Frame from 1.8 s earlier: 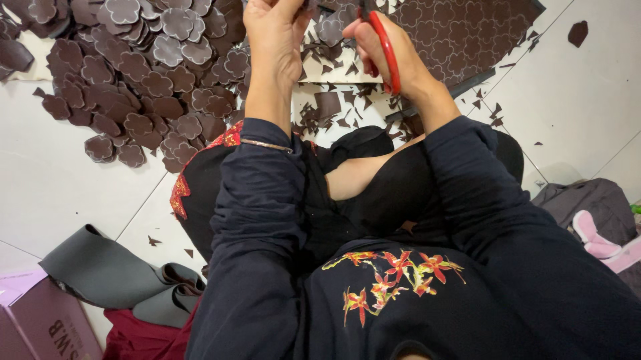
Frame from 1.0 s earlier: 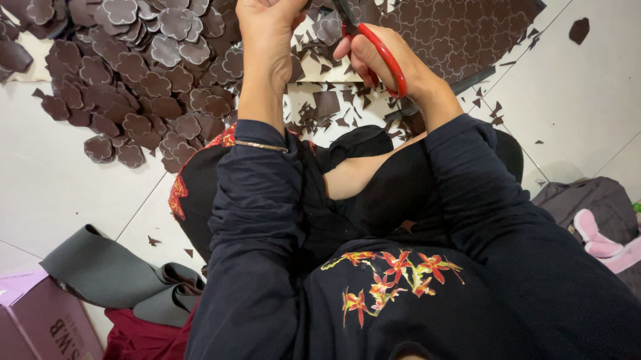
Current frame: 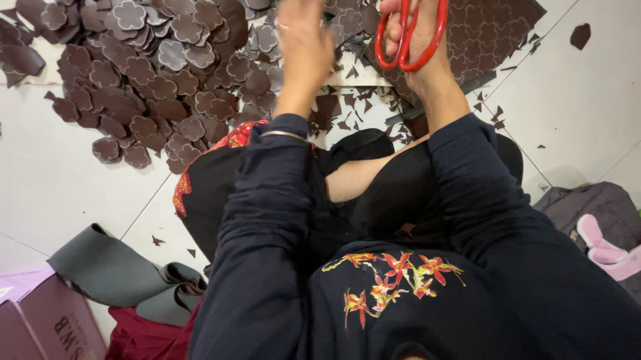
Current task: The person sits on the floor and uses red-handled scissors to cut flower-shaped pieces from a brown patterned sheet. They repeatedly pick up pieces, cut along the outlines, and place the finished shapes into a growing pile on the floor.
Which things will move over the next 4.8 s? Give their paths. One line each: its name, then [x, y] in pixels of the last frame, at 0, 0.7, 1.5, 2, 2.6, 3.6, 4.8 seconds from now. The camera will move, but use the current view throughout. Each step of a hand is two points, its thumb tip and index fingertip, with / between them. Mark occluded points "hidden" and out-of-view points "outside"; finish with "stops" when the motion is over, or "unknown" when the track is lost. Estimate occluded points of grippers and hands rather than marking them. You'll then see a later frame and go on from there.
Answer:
red-handled scissors: [411, 18] [407, 10] [381, 18] [362, 39] [366, 37] stops
brown flower-outlined piece: hidden outside outside outside outside outside [324, 5]
left hand: [341, 34]/outside [339, 19]/[337, 9] outside outside outside outside outside/[316, 5]
right hand: outside/[387, 12] outside/[378, 16] [369, 28]/[356, 19] [357, 63]/[339, 43] [373, 56]/[339, 56] [372, 50]/[348, 59] [378, 52]/[353, 61]

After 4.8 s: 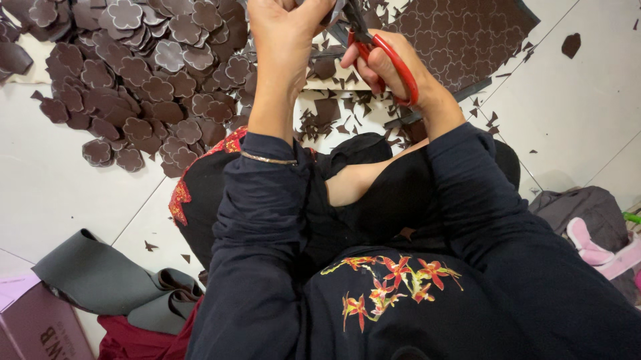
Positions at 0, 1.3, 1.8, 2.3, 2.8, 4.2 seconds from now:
red-handled scissors: [368, 40] [372, 45] [368, 45] [365, 44] [360, 45] [353, 44]
brown flower-outlined piece: [322, 8] [318, 7] [320, 6] [326, 9] [324, 7] [311, 1]
left hand: outside/[314, 8] [328, 2]/[319, 6] [331, 5]/[322, 4] [335, 18]/[329, 9] [333, 15]/[329, 5] [322, 1]/outside
right hand: [377, 57]/[350, 64] [385, 54]/[350, 76] [383, 56]/[371, 81] [393, 59]/[339, 73] [388, 59]/[338, 75] [364, 52]/[329, 62]

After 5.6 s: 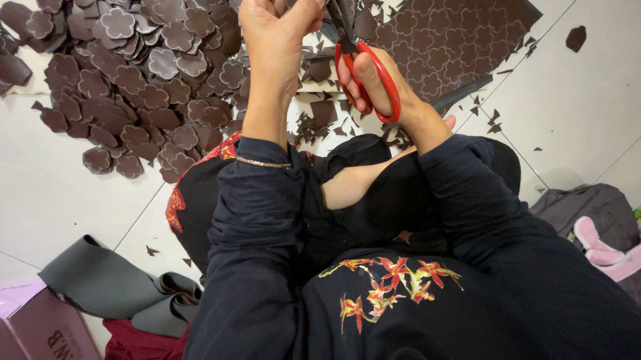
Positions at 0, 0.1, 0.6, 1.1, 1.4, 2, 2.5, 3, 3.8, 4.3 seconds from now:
red-handled scissors: [352, 50] [352, 48] [358, 42] [359, 44] [361, 44] [363, 45] [377, 24] [386, 21] [400, 11] [410, 15]
brown flower-outlined piece: [298, 5] [297, 4] [298, 5] [303, 7] hidden hidden hidden [329, 8] hidden hidden
left hand: outside outside outside/[312, 5] outside/[320, 10] outside/[316, 10] outside/[313, 3] outside/[314, 2] [329, 4]/[328, 7] outside/[339, 13] outside
right hand: [371, 62]/[353, 87] [368, 58]/[355, 88] [362, 58]/[333, 55] [368, 64]/[335, 58] [380, 63]/[342, 68] [382, 68]/[359, 76] [380, 32]/[353, 46] [360, 31]/[360, 29] [377, 22]/[373, 26] [395, 3]/[386, 15]

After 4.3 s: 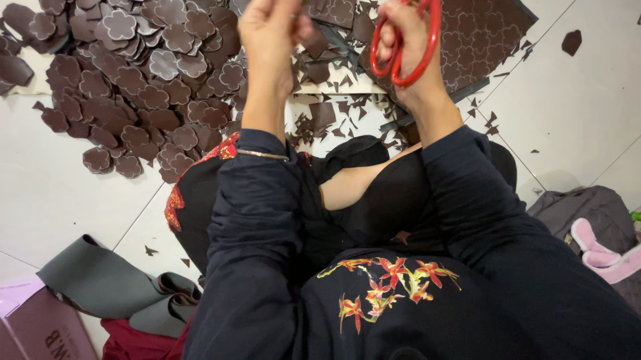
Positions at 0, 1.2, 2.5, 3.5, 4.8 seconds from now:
left hand: outside [304, 10]/outside [269, 12]/outside [310, 14]/outside [303, 18]/outside
right hand: [393, 6]/[384, 18] [385, 1]/[376, 13] outside/[376, 6] outside/[381, 9] outside/[383, 10]

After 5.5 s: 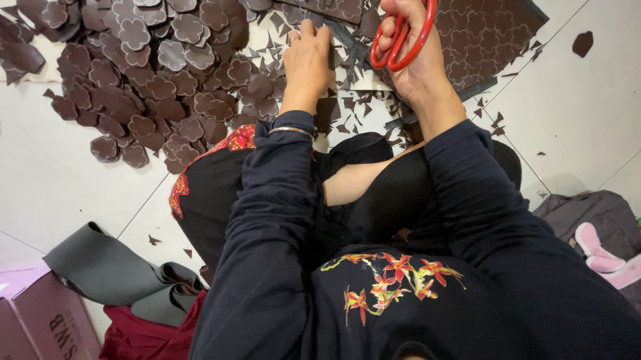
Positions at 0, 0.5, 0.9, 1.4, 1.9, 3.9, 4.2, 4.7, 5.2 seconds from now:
red-handled scissors: [410, 20] [410, 20] [403, 23] [364, 33] [361, 35] [389, 22] [372, 36] [369, 35] [375, 34]
left hand: [327, 67]/[329, 33] outside [313, 4]/outside outside outside outside outside [323, 2]/[321, 1] [323, 0]/[320, 9]
right hand: outside/[388, 9] outside/[389, 9] [395, 1]/[380, 12] [347, 40]/[350, 52] [351, 40]/[339, 55] [385, 30]/[364, 44] [364, 45]/[354, 50] [368, 47]/[354, 59] [373, 42]/[379, 71]

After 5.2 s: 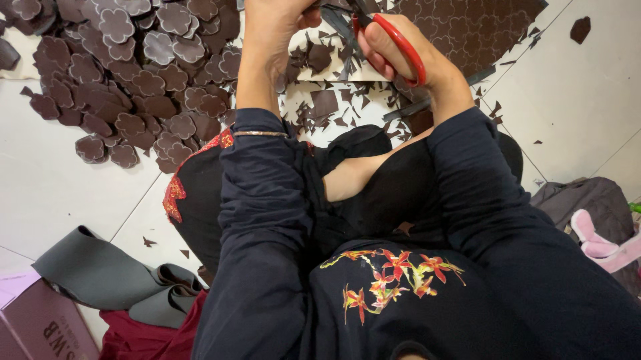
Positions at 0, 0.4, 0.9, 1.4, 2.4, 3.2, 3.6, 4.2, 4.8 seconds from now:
right hand: [369, 31]/[375, 60] [374, 30]/[378, 54] [366, 39]/[349, 43] [368, 36]/[365, 56] [358, 32]/[351, 40] [362, 46]/[351, 45] [360, 39]/[349, 45] [366, 32]/[362, 55] [360, 30]/[350, 38]

